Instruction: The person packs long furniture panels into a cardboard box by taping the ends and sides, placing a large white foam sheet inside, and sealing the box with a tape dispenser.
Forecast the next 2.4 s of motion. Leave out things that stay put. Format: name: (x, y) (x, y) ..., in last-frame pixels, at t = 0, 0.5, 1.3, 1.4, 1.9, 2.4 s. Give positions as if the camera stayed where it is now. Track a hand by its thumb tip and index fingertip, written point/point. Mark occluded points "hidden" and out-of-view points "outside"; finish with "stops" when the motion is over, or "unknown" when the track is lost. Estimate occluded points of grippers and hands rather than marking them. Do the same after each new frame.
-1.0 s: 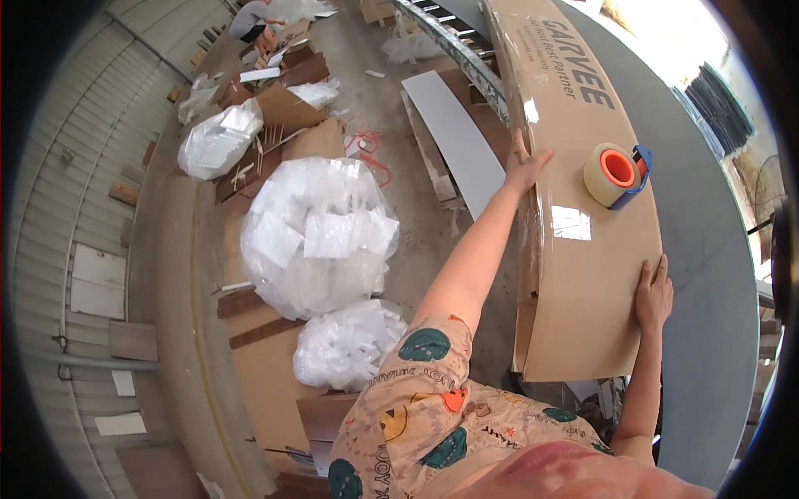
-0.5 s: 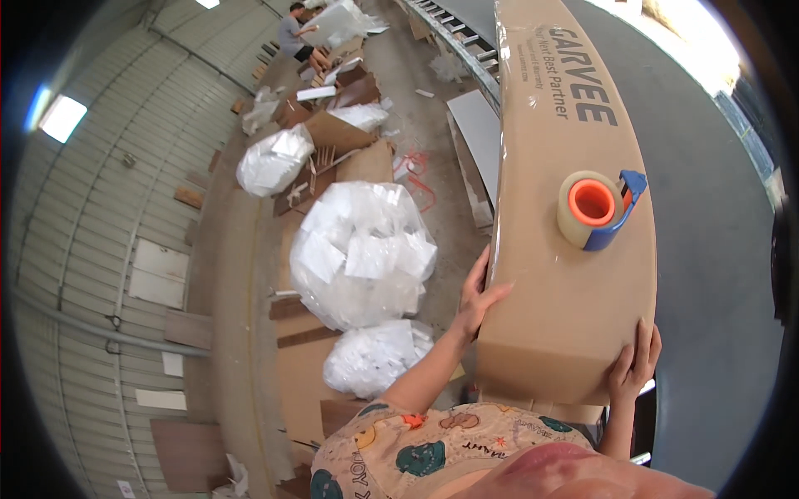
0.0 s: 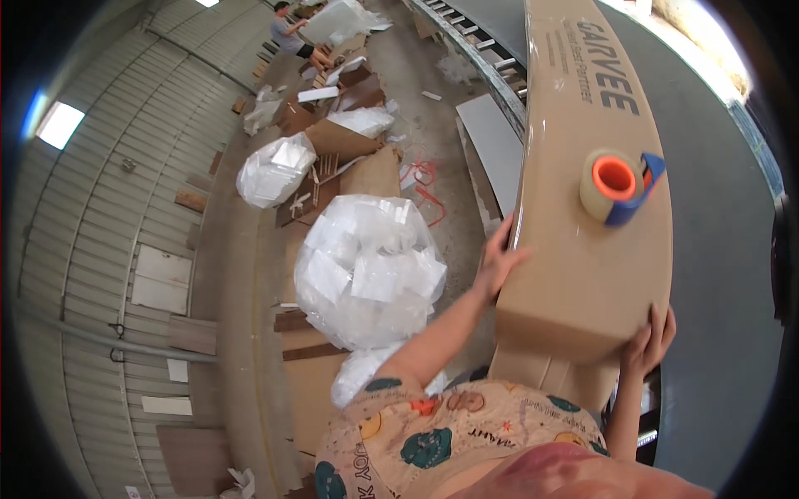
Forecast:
long brown Garvee cardboard box: (589, 193) (596, 247) (584, 183) (589, 166) (591, 145) (570, 122)
left hand: (531, 250)/(516, 216) (559, 263)/(581, 212) (550, 246)/(564, 204) (561, 248)/(571, 201) (571, 247)/(587, 184) (563, 231)/(576, 177)
right hand: (651, 327)/(658, 307) (649, 276)/(642, 228) (593, 290)/(581, 291) (603, 266)/(589, 269) (617, 203)/(613, 205) (607, 147)/(623, 138)

